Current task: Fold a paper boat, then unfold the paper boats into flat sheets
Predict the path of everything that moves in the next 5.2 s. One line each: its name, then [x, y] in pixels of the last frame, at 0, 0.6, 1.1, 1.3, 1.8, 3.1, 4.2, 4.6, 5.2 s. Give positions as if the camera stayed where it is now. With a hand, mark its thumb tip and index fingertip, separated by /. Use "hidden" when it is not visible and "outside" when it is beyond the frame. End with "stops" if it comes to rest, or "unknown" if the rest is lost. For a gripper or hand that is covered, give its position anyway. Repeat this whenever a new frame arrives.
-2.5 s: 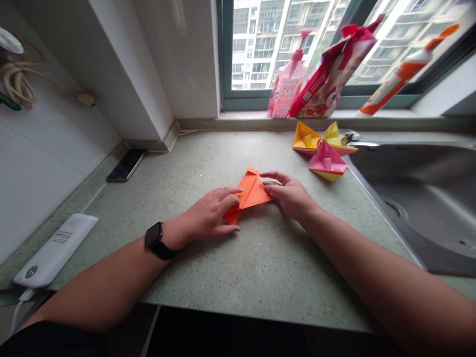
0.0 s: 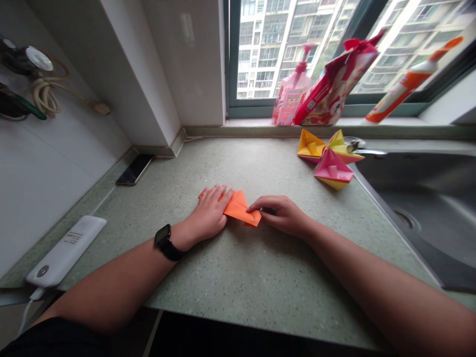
orange folded paper: [236, 205] [232, 205] [232, 195] stops
left hand: [221, 212]/[234, 191] [233, 215]/[247, 199] [240, 221]/[245, 221] stops
right hand: [255, 214]/[246, 215] [252, 214]/[246, 217] [253, 216]/[248, 217] [253, 215]/[246, 216] [253, 214]/[246, 215] [250, 216]/[243, 215] [251, 218]/[246, 222] [250, 226]/[248, 230] [249, 220]/[244, 224]

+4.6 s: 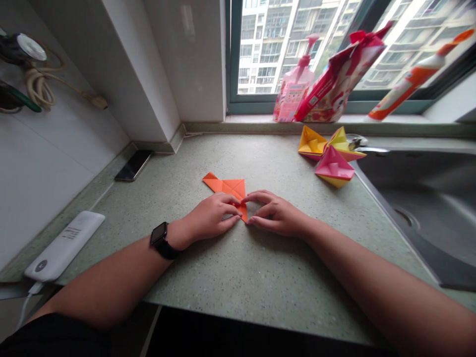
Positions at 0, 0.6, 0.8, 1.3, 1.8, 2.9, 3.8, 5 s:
left hand: [238, 218]/[242, 221] [239, 219]/[244, 219] [239, 219]/[242, 220] [239, 219]/[240, 221] [239, 218]/[240, 222] [229, 202]/[228, 185] [229, 203]/[229, 188] [221, 191]/[218, 177]
right hand: [249, 223]/[247, 226] [248, 217]/[243, 220] [249, 215]/[243, 219] [249, 221]/[247, 223] [250, 209]/[244, 209] [247, 223]/[242, 218] [248, 217]/[241, 216] [248, 218]/[243, 212]

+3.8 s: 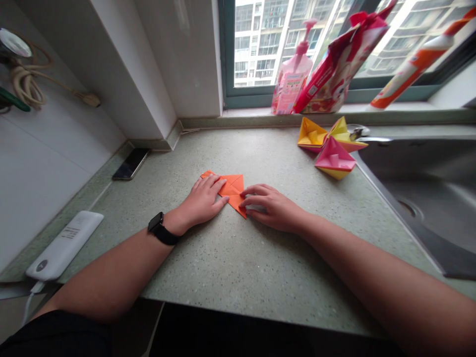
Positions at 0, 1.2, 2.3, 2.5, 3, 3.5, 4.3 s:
orange folded paper: [231, 186] [230, 186] [233, 180] [235, 189] [232, 197] [223, 182] [224, 183]
left hand: [228, 199]/[228, 184] [220, 187]/[216, 173] [217, 188]/[225, 181] [222, 199]/[236, 201] [235, 215]/[237, 215] [238, 212]/[238, 212] [228, 213]/[238, 223]
right hand: [246, 212]/[239, 212] [246, 213]/[241, 208] [250, 207]/[239, 206] [250, 207]/[238, 204] [252, 211]/[235, 205] [248, 212]/[239, 213] [245, 216]/[244, 222]

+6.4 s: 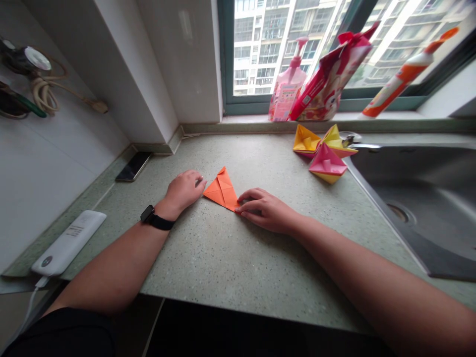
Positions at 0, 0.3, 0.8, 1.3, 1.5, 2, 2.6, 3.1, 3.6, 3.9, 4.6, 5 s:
orange folded paper: [222, 191] [222, 191] [228, 196] [242, 201] [244, 202] [241, 205] [240, 205] [239, 205] [239, 205] [239, 206] [247, 207] [245, 214]
left hand: [206, 181]/[203, 185] [202, 169]/[199, 186] [229, 216]/[237, 198] [233, 220]/[238, 215] [234, 220]/[239, 219] [232, 215]/[235, 214] [231, 216]/[232, 209] [231, 217]/[233, 206] [231, 218]/[234, 206] [233, 222]/[238, 205] [235, 222]/[239, 177] [235, 227]/[243, 183]
right hand: [241, 215]/[235, 217] [241, 215]/[235, 216] [242, 220]/[229, 201] [248, 196]/[243, 185] [253, 187]/[248, 180] [250, 193]/[247, 185] [244, 199]/[241, 189] [247, 205]/[239, 190] [247, 208]/[239, 190] [244, 204]/[246, 176] [241, 207]/[241, 181] [240, 212]/[240, 180]

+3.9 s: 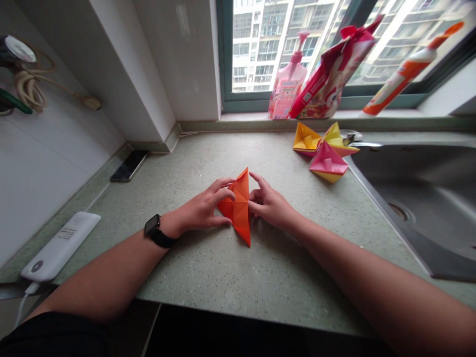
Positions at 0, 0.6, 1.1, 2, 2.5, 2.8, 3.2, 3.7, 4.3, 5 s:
orange folded paper: [239, 206] [246, 208] [244, 215] [250, 215] [251, 211] [250, 212] [251, 212] [251, 211] [251, 208] [247, 183]
left hand: [232, 223]/[238, 205] [234, 223]/[238, 177] [235, 228]/[242, 183] [234, 220]/[238, 209] [238, 224]/[235, 203] [238, 227]/[246, 194] [237, 222]/[247, 196] [233, 215]/[240, 205] [234, 209]/[233, 207] [234, 202]/[226, 210]
right hand: [243, 204]/[245, 176] [240, 208]/[240, 181] [239, 212]/[239, 179] [242, 201]/[239, 184] [245, 199]/[237, 195] [244, 200]/[236, 197] [243, 205]/[236, 200] [239, 215]/[232, 192] [242, 207]/[235, 200] [249, 200]/[243, 176]

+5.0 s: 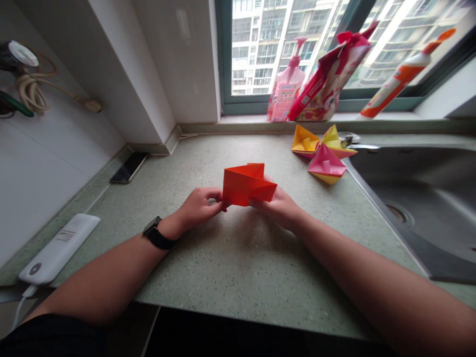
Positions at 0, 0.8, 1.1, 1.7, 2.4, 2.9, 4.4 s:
orange folded paper: [246, 185] [242, 194] [242, 194] [243, 194] [239, 176] [239, 175] [234, 193]
left hand: [233, 204]/[226, 211] [234, 209]/[238, 204] [234, 210]/[237, 203] [232, 207]/[236, 201] [229, 190]/[225, 193] [224, 188]/[221, 195] [234, 209]/[237, 199]
right hand: [248, 202]/[243, 178] [239, 212]/[235, 198] [238, 212]/[234, 197] [241, 209]/[235, 204] [243, 196]/[243, 204] [243, 197]/[242, 207] [243, 206]/[239, 211]

